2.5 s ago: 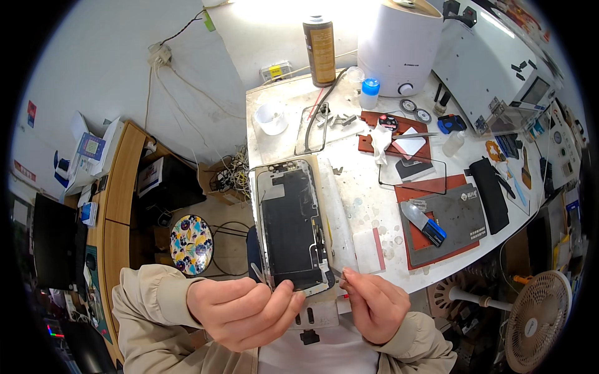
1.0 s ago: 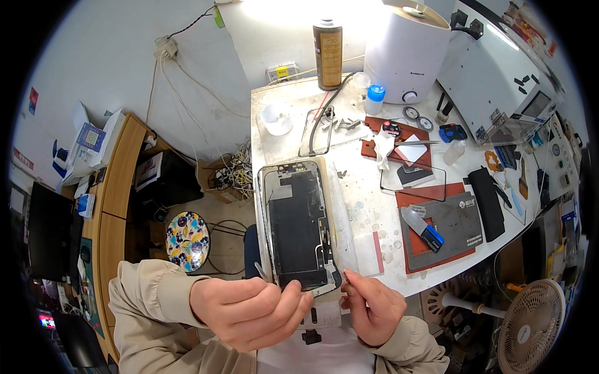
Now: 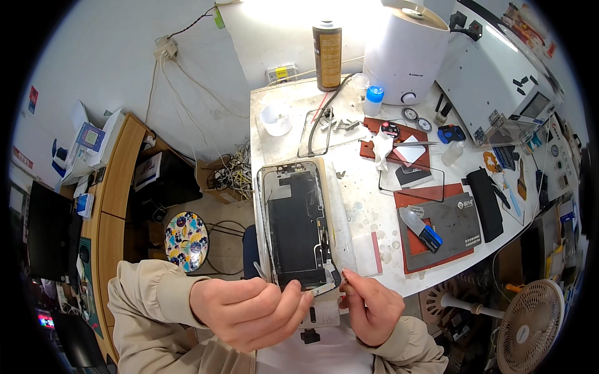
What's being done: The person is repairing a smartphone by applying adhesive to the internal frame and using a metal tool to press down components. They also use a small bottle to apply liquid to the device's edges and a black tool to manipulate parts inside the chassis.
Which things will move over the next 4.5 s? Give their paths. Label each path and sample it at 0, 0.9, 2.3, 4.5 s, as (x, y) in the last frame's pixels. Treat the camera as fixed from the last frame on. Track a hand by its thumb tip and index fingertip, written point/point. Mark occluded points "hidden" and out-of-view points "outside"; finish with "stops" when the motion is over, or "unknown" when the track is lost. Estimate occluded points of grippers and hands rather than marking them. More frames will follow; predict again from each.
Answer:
left hand: (283, 298)/(302, 295) (289, 298)/(302, 296) (295, 301)/(305, 298) (294, 300)/(306, 296)

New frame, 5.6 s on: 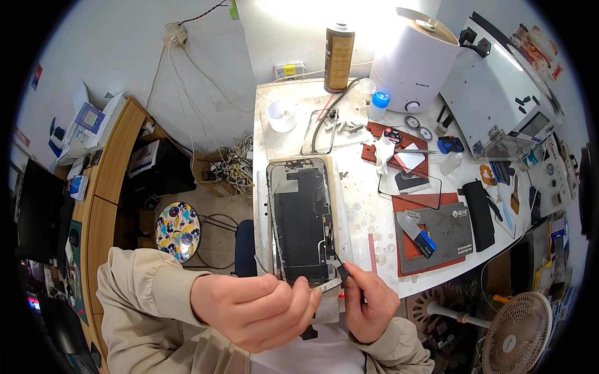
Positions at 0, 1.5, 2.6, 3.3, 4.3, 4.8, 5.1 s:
slim black-handled metal blade tool: (342, 264) (341, 261) (341, 260) hidden (420, 226) (414, 227) (410, 228)

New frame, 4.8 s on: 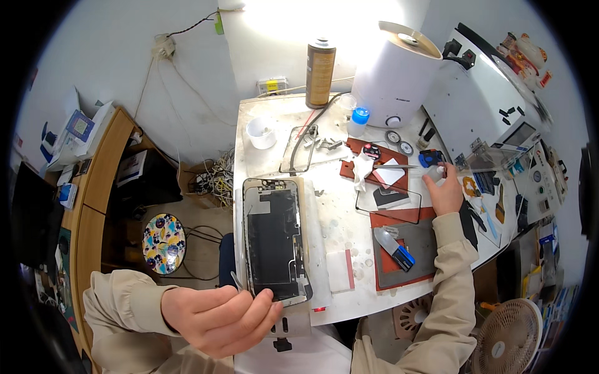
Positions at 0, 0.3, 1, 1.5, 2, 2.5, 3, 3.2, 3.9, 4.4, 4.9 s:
thin phone screen bezel frame: (275, 241) (278, 240) (290, 238) (296, 236) (297, 236) (296, 237) (279, 241) (279, 242) (277, 255) (275, 254) (269, 258)
slim black-handled metal blade tool: (392, 243) (386, 245) (363, 251) (362, 262) (366, 273) (364, 282) (413, 272) (424, 269) (447, 262) (444, 265) (442, 269)
small translucent squeeze bottle: (435, 174) (433, 180) (334, 224) (321, 228) (317, 231) (318, 237) (448, 183) (439, 183) stops
left hand: (259, 309)/(272, 303) (261, 312)/(271, 305) (270, 317)/(277, 307) (278, 317)/(284, 308) (279, 319)/(282, 308) (278, 320)/(284, 309) (264, 318)/(269, 306) (250, 283)/(258, 272) (292, 261)/(320, 256) (285, 256)/(292, 252) (274, 252)/(291, 251)
right hand: (424, 178)/(442, 164) (423, 188)/(439, 168) (374, 218)/(342, 208) (371, 217)/(336, 212) (368, 224)/(338, 219) (370, 230)/(338, 227) (444, 184)/(455, 173) (431, 186)/(445, 176) (446, 264)/(460, 250) (442, 270)/(455, 257) (441, 274)/(453, 261)

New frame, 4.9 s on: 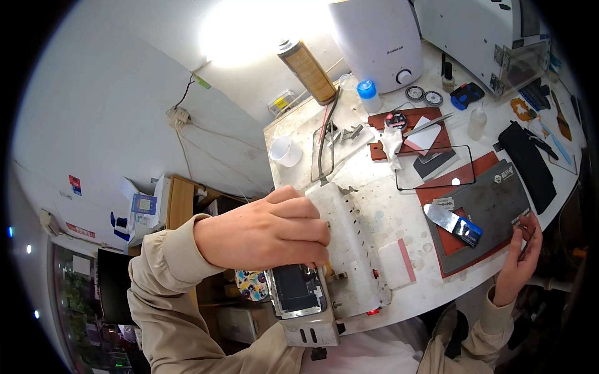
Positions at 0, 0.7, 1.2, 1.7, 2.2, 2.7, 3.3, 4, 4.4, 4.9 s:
thin phone screen bezel frame: (297, 273) (297, 274) (292, 259) (301, 257) stops
slim black-handled metal blade tool: (520, 227) (519, 231) (448, 278) (368, 288) (358, 283) stops
left hand: (302, 266)/(315, 262) (300, 265)/(315, 262) (298, 330)/(291, 303) (304, 317)/(306, 304) (309, 317)/(313, 306) (310, 317)/(314, 307) (314, 318)/(316, 309) (316, 318)/(318, 309) (317, 318)/(321, 308) (316, 318)/(314, 309)
right hand: (519, 235)/(531, 214) (517, 238)/(528, 217) (445, 280)/(451, 271) (391, 294)/(370, 281) (380, 290)/(358, 275) (382, 288)/(356, 272) (377, 290)/(354, 271) (371, 293)/(357, 276) stops

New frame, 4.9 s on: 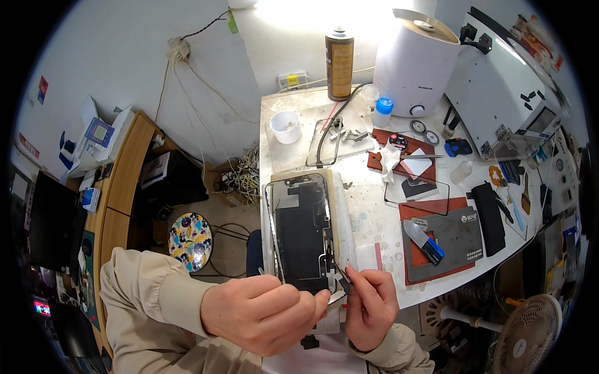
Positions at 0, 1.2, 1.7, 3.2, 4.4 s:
thin phone screen bezel frame: (303, 239) (310, 212) (295, 228) (287, 238) (297, 238)
slim black-handled metal blade tool: (343, 273) (376, 208) (322, 155) (338, 173) (378, 239)
left hand: (311, 304)/(317, 293) (290, 260)/(304, 248) (277, 270)/(286, 275) (309, 195)/(327, 176) (299, 204)/(318, 197)
right hand: (349, 286)/(348, 266) (365, 225)/(362, 208) (316, 183)/(316, 168) (353, 183)/(348, 180) (388, 252)/(387, 242)

